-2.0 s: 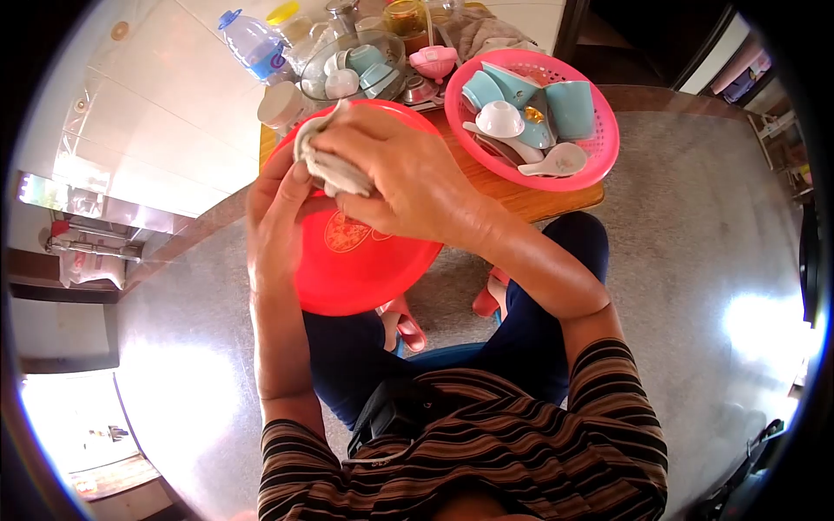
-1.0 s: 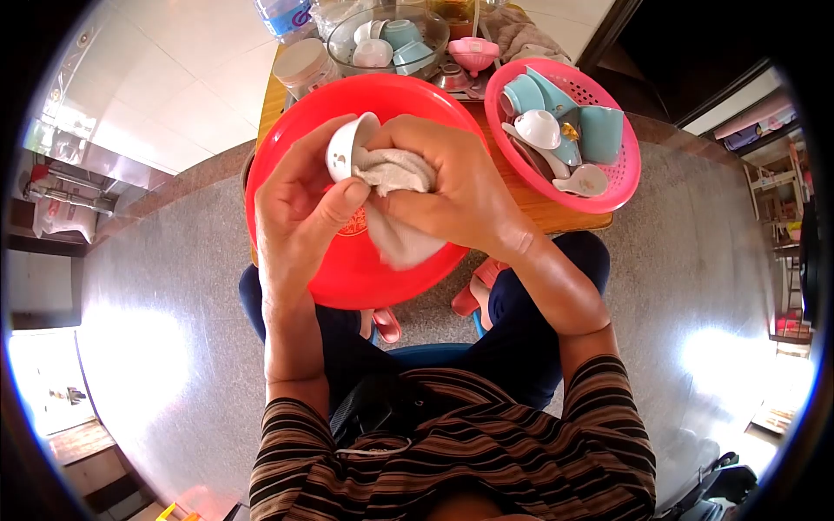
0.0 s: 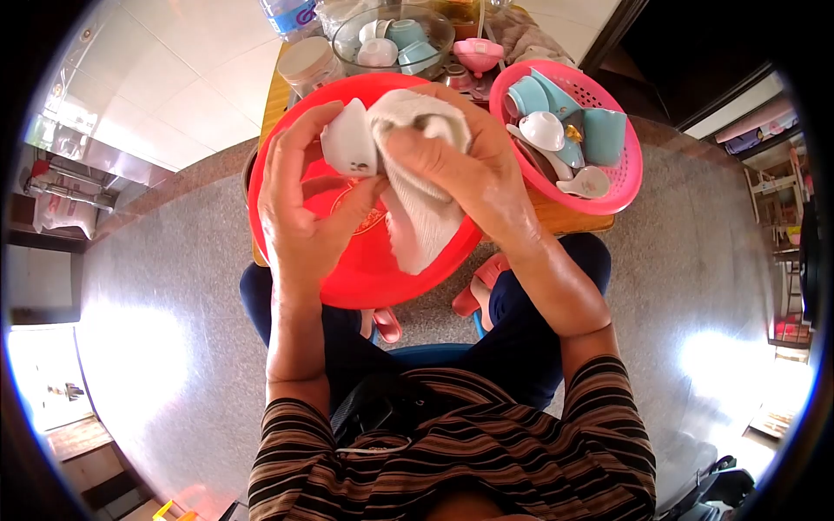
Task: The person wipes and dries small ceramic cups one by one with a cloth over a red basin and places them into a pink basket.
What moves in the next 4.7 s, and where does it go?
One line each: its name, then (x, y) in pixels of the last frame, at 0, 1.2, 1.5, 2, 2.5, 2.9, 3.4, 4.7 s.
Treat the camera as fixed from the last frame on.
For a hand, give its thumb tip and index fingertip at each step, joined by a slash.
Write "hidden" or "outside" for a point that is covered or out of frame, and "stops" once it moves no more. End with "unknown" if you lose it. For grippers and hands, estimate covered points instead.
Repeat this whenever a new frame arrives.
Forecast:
white cloth: (420, 176) (415, 152) (375, 156) (373, 163) (384, 152) (414, 141) (412, 148) (396, 141)
small white ceramic cup: (349, 139) (366, 162) (358, 186) (323, 149) (364, 186) (340, 163) (365, 165) (372, 171)
left hand: (378, 179)/(335, 108) (382, 195)/(381, 178) (384, 194)/(380, 173) (299, 165)/(336, 158) (383, 200)/(377, 184) (312, 187)/(357, 168) (379, 191)/(378, 179) (383, 199)/(380, 184)
right hand: (388, 147)/(383, 117) (398, 133)/(402, 103) (367, 195)/(358, 162) (362, 204)/(357, 174) (371, 176)/(373, 154) (392, 162)/(395, 119) (388, 146)/(395, 121) (380, 160)/(383, 133)

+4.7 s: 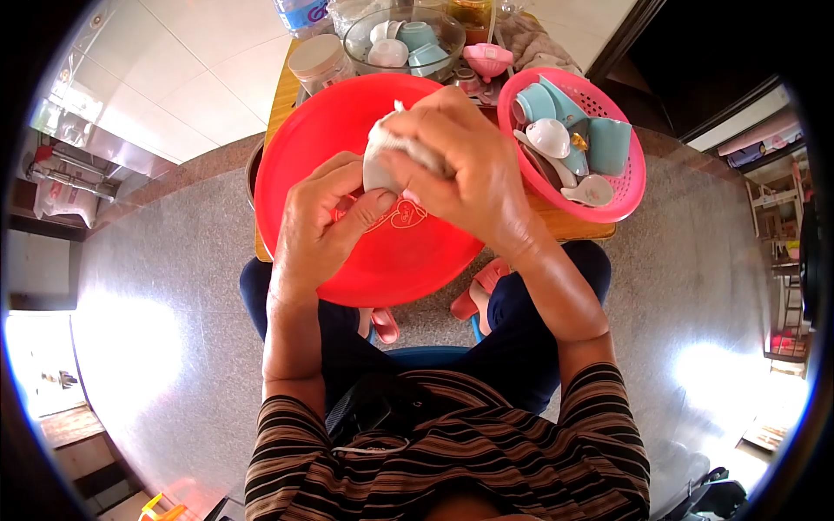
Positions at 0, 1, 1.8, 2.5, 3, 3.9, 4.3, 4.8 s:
white cloth: (407, 141) (714, 172) (699, 144) (624, 113) (574, 108) (401, 140) (419, 126) (405, 67)
small white ceramic cup: (380, 169) (464, 127) (584, 175) hidden hidden (599, 188) stops
small white ceramic cup: (387, 53) (387, 53) (387, 53) (392, 50) (373, 87) (390, 119) (376, 111) (394, 114)
left hand: (390, 198)/(388, 183) (477, 113)/(470, 127) (586, 180)/(586, 169) (401, 63)/(389, 42) (369, 67)/(380, 77) (376, 88)/(394, 114) (363, 72)/(386, 109) (382, 67)/(416, 108)
right hand: (389, 159)/(394, 133) (785, 178)/(772, 143) (758, 133)/(745, 110) (652, 61)/(632, 49) (611, 54)/(591, 46) (373, 129)/(372, 108) (388, 105)/(394, 104) (426, 9)/(442, 3)

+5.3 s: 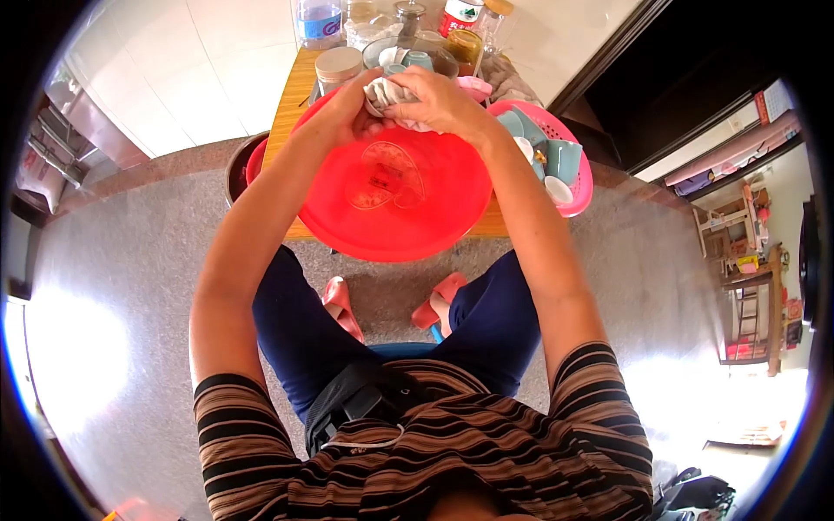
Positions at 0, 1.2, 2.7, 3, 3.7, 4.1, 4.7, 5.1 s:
white cloth: (391, 99) (379, 108) (391, 69) (411, 69) (408, 65) (394, 68) (402, 74) (384, 77)
small white ceramic cup: (374, 103) (369, 113) (379, 84) (377, 70) (381, 78) (377, 89) (375, 88) (374, 101)
left hand: (379, 71)/(396, 93) (368, 83)/(379, 110) (376, 82)/(384, 92) (358, 67)/(369, 74) (369, 70)/(375, 74) (370, 84)/(375, 88) (356, 69)/(364, 75) (369, 85)/(374, 90)
right hand: (389, 115)/(388, 93) (375, 111)/(377, 97) (386, 71)/(397, 59) (403, 65)/(410, 61) (402, 75)/(407, 61) (388, 73)/(398, 56) (396, 76)/(395, 68) (376, 82)/(383, 69)

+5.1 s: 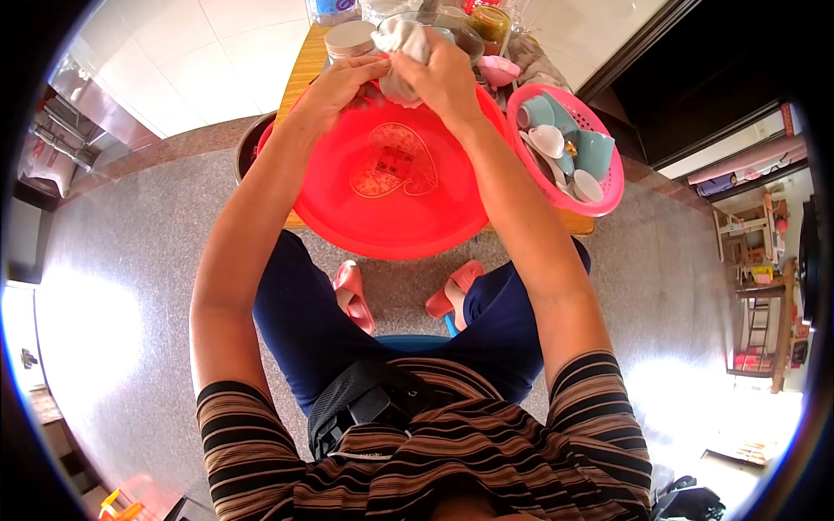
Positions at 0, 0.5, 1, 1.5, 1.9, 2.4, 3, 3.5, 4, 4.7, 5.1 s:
white cloth: (401, 52) (397, 57) (415, 61) (421, 49) (429, 46) (421, 47) (419, 51) (426, 40) (425, 46) (433, 44) (411, 47)
small white ceramic cup: (390, 78) (380, 63) (380, 50) (404, 72) (392, 47) (401, 63) (388, 47) (387, 33) (398, 40) (399, 52) (386, 57)
left hand: (384, 61)/(390, 66) (370, 46)/(377, 50) (361, 40)/(375, 47) (401, 77)/(410, 76) (381, 47)/(395, 51) (394, 66)/(401, 70) (382, 43)/(393, 47) (380, 45)/(379, 46) (385, 58)/(389, 48) (389, 50)/(398, 54) (382, 44)/(394, 50)
right hand: (391, 58)/(400, 44) (389, 62)/(401, 46) (403, 54)/(410, 48) (408, 50)/(419, 41) (420, 41)/(426, 37) (409, 44)/(423, 30) (409, 46)/(419, 33) (421, 37)/(432, 20) (411, 42)/(419, 33) (412, 40)/(423, 33) (397, 49)/(414, 38)

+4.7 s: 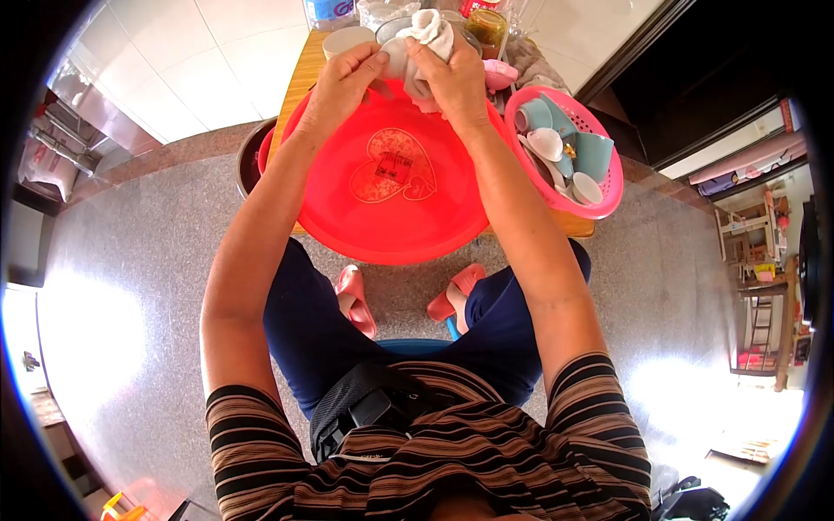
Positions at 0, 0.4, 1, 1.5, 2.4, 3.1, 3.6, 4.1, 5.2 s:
white cloth: (429, 49) (407, 53) (569, 93) (707, 202) (703, 187) (704, 188) (686, 169) (522, 35) (391, 44)
small white ceramic cup: (395, 57) (382, 63) (410, 56) hidden hidden (589, 179) stops
small white ceramic cup: hidden hidden (420, 37) (420, 37) hidden (424, 28) (441, 7) (397, 61) (379, 63)
left hand: (385, 56)/(395, 60) (378, 50)/(390, 56) (409, 52)/(411, 59) (590, 173)/(592, 169) (413, 29)/(402, 24) (426, 41)/(417, 18) (452, 19)/(434, 1) (378, 35)/(411, 60) (365, 39)/(386, 68)
right hand: (408, 45)/(419, 38) (393, 55)/(409, 44) (562, 77)/(556, 65) (734, 210)/(730, 190) (719, 182)/(722, 169) (712, 203)/(715, 185) (704, 179)/(710, 164) (520, 11)/(524, 4) (383, 59)/(394, 38)

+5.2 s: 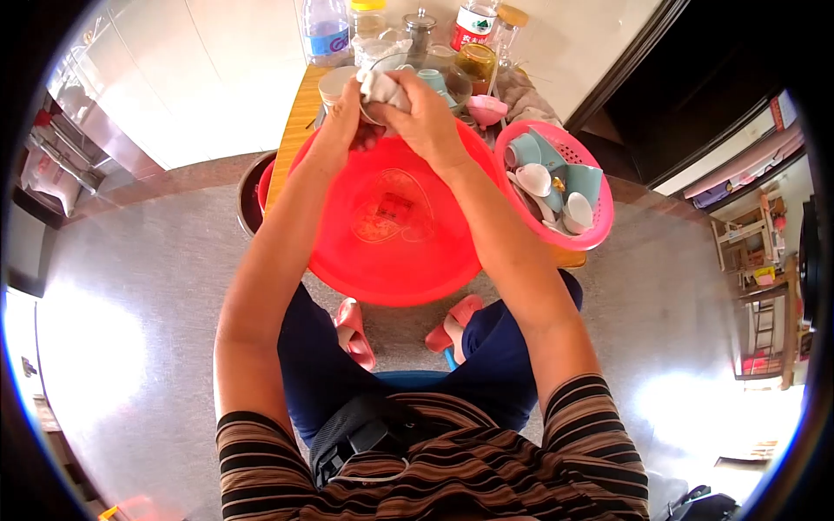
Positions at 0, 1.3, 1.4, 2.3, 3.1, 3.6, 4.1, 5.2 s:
white cloth: (382, 89) (390, 95) (391, 94) (397, 89) (425, 71) (432, 71) (405, 75) (403, 79)
small white ceramic cup: (371, 107) (375, 113) (376, 113) (373, 107) (393, 92) (395, 90) (371, 78) (368, 75)
left hand: (357, 82)/(378, 112) (361, 78)/(381, 113) (365, 81)/(385, 115) (368, 75)/(386, 101) (383, 80)/(400, 87) (383, 85)/(396, 91) (353, 75)/(361, 80) (354, 73)/(358, 80)
right hand: (374, 104)/(385, 82) (386, 109)/(397, 91) (382, 112)/(392, 96) (387, 102)/(402, 88) (413, 75)/(419, 65) (417, 76)/(425, 66) (388, 91)/(408, 63) (389, 92)/(406, 74)

